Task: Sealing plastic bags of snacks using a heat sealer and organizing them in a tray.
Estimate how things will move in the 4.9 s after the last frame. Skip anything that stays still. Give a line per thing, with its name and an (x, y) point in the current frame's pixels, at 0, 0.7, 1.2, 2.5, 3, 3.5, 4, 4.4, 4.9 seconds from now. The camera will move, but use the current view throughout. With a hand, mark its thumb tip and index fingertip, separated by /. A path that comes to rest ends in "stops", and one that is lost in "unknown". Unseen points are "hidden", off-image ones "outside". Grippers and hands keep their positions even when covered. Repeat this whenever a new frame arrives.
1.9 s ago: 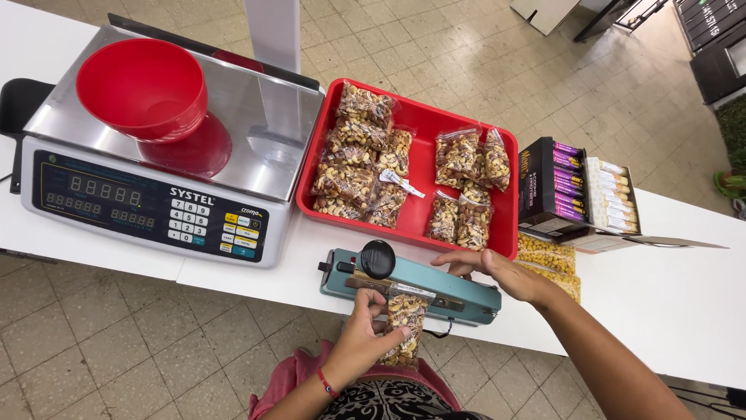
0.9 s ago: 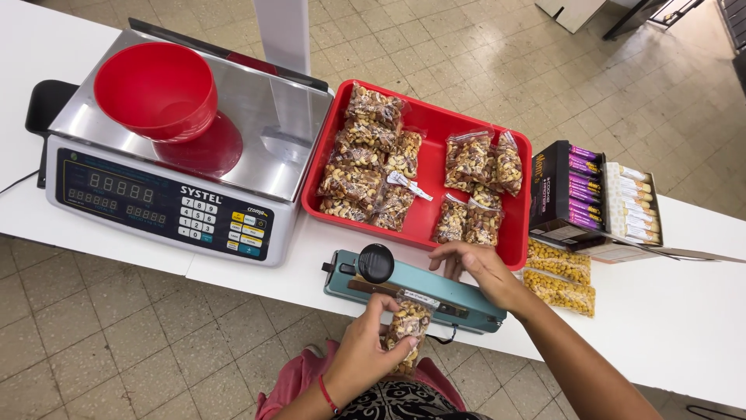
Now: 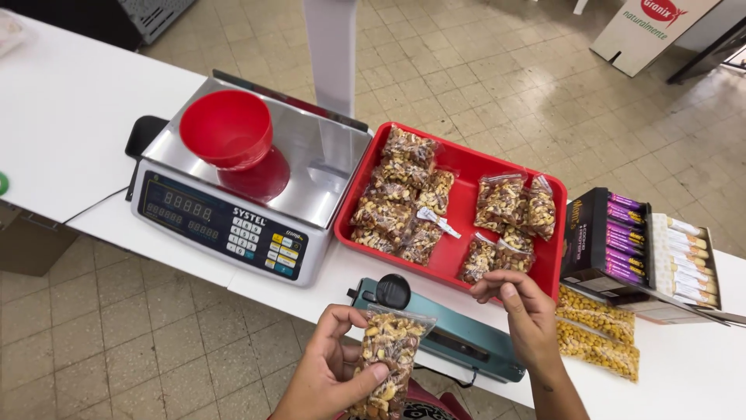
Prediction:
clear bag of mixed nuts: (388, 359) (555, 253) (563, 238) (549, 226) stops
clear bag of mixed nuts: (410, 145) (410, 145) (410, 145) (456, 157) (460, 256) (456, 265) stops
left hand: (385, 367)/(363, 331) (534, 257)/(518, 242) (554, 276)/(544, 268) (442, 176)/(444, 144) (432, 222)/(437, 211) (426, 218)/(426, 217) (444, 224)/(449, 218) (458, 224)/(462, 212) (483, 230)/(486, 229)
right hand: (505, 287)/(485, 278) (572, 293)/(568, 274) (532, 284)/(546, 266) (455, 168)/(463, 157) (452, 267)/(451, 253) (465, 236)/(467, 222) (467, 232)/(471, 229) (487, 231)/(492, 228) (497, 238)/(493, 230)

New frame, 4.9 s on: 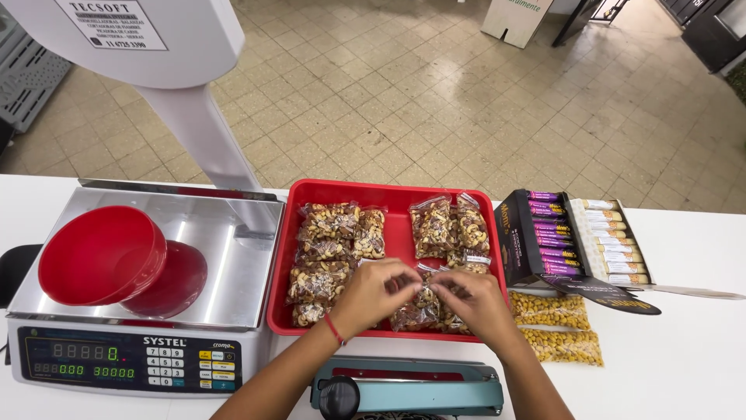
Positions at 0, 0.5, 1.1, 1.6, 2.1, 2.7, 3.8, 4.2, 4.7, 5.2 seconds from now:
clear bag of mixed nuts: (408, 316) (417, 321) (414, 315) (412, 316) (413, 316) (410, 315) (406, 303) (382, 282) (275, 323) outside
small white paper label: (422, 281) (422, 315) (426, 298) hidden hidden hidden hidden hidden (234, 317) (312, 364)
left hand: (418, 287)/(421, 284) (410, 326)/(414, 315) (399, 302)/(405, 300) (408, 301)/(403, 304) (405, 301)/(405, 302) (404, 298)/(403, 301) (412, 324)/(413, 274) (391, 302)/(372, 227) (262, 371)/(184, 310) outside/(324, 394)
right hand: (434, 289)/(428, 281) (430, 324)/(426, 321) (442, 302)/(440, 300) (414, 302)/(414, 297) (430, 312)/(419, 299) (420, 312)/(417, 300) (421, 306)/(413, 297) (409, 278)/(405, 276) (253, 315)/(251, 305) (334, 391)/(321, 391)

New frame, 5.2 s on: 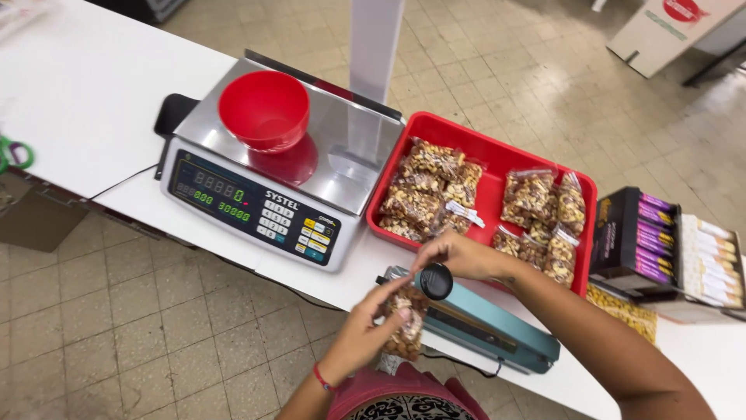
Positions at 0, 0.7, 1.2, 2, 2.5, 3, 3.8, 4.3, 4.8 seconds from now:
clear bag of mixed nuts: (403, 320) (448, 354) (452, 358) (448, 361) (449, 359) (453, 359) stops
teal heat sealer with black knob: (476, 320) (476, 320) (476, 320) (453, 318) (452, 316) (454, 314) (456, 313) (459, 314) (471, 318)
small white paper label: (426, 241) (465, 319) (470, 323) hidden hidden hidden hidden hidden (463, 321)
left hand: (407, 313)/(412, 279) (451, 340)/(455, 312) (455, 343)/(458, 313) (456, 346)/(456, 319) (456, 347)/(458, 324) (451, 355)/(435, 335) stops
right hand: (422, 280)/(411, 276) (465, 315)/(463, 315) (489, 314)/(482, 317) (430, 293)/(410, 267) (424, 290)/(409, 268) (424, 282)/(411, 257) (427, 279)/(414, 255) (431, 279)/(415, 259) (488, 313)/(488, 316)

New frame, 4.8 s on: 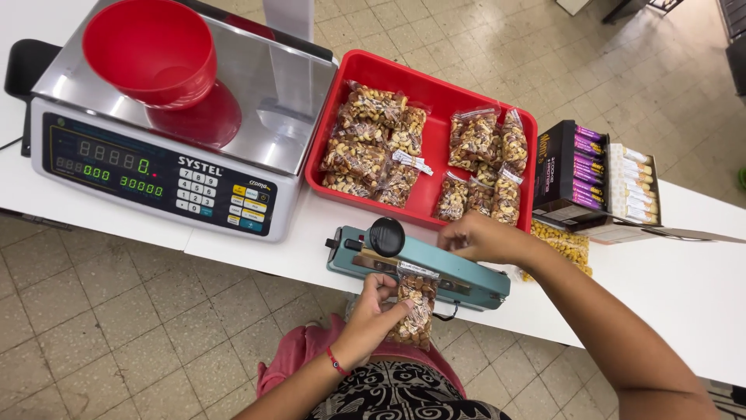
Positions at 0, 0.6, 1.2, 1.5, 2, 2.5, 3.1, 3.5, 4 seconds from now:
clear bag of mixed nuts: (414, 308) (412, 311) (413, 313) (407, 310) (379, 333) (506, 275) (510, 173) (573, 104) (521, 102)
small white paper label: (417, 271) (417, 272) (419, 272) (415, 271) (380, 290) (487, 237) (506, 152) (566, 85) (522, 78)
left hand: (412, 302)/(396, 286) (410, 303)/(394, 287) (407, 300)/(395, 287) (397, 304)/(390, 287) (363, 338)/(346, 303) (454, 294)/(430, 208) (506, 160)/(494, 152) (580, 97)/(544, 89) (493, 119)/(484, 108)
right hand: (442, 260)/(442, 263) (425, 239)/(427, 244) (457, 253)/(457, 260) (454, 247)/(449, 247) (475, 247)/(463, 236) (545, 238)/(534, 230) (521, 229)/(545, 191) (546, 140)/(555, 114) (511, 138)/(528, 108)

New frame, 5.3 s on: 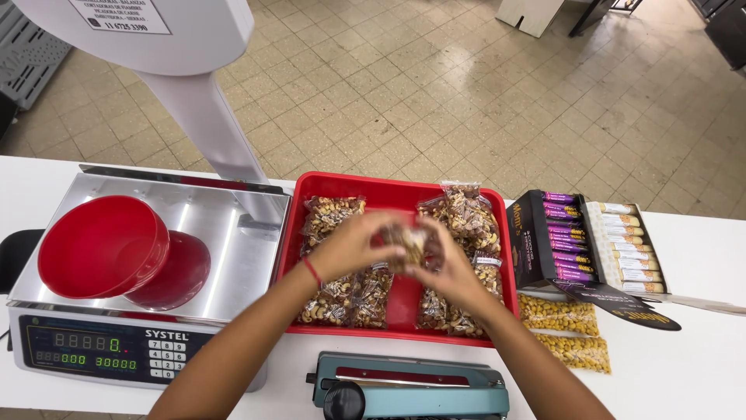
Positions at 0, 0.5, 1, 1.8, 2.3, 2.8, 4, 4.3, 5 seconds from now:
clear bag of mixed nuts: (408, 246) (414, 319) (410, 321) (410, 321) (410, 321) (410, 321) (414, 318) stops
small white paper label: hidden hidden hidden hidden (410, 265) (419, 294) (434, 316) (435, 306) (428, 309)
left hand: (405, 251)/(409, 228) (414, 330)/(394, 324) (406, 322)/(401, 314) (386, 266)/(388, 258) (388, 266)/(388, 259) (422, 300)/(422, 302) (411, 312)/(416, 305) (406, 308)/(412, 308) (405, 312)/(405, 314)
right hand: (404, 276)/(414, 224) (411, 340)/(410, 317) (425, 330)/(426, 322) (408, 277)/(416, 274) (427, 272)/(427, 277) (428, 300)/(424, 297) (443, 318)/(440, 320) (447, 309)/(444, 310) (441, 312)/(445, 310)

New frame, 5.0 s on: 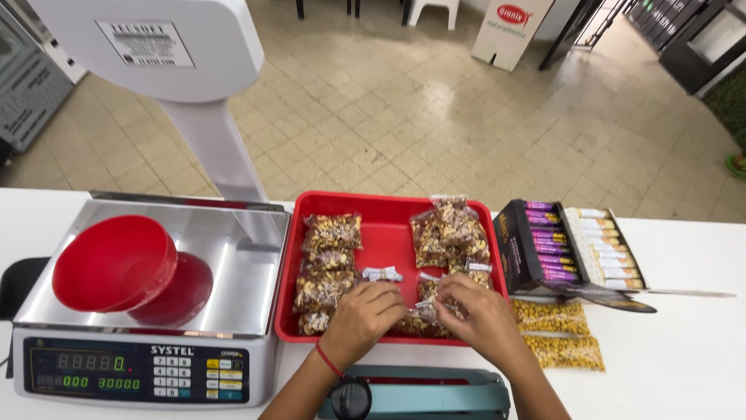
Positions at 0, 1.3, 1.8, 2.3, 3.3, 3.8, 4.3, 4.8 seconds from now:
clear bag of mixed nuts: (414, 322) (414, 324) (415, 324) (413, 324) (333, 302) (291, 365) (347, 411) (330, 404)
small white paper label: (424, 304) hidden hidden hidden hidden (287, 338) (302, 359) (316, 377)
left hand: (403, 308)/(403, 310) (404, 315)/(406, 316) (403, 312)/(405, 316) (407, 322)/(405, 315) (326, 355)/(296, 266) (288, 374)/(249, 323) (340, 417)/(333, 371) outside/(318, 377)
right hand: (436, 306)/(439, 305) (420, 332)/(420, 322) (425, 330)/(422, 322) (422, 330)/(418, 322) (347, 304)/(337, 300) (303, 339)/(301, 337) (357, 380)/(353, 379) (341, 380)/(333, 373)

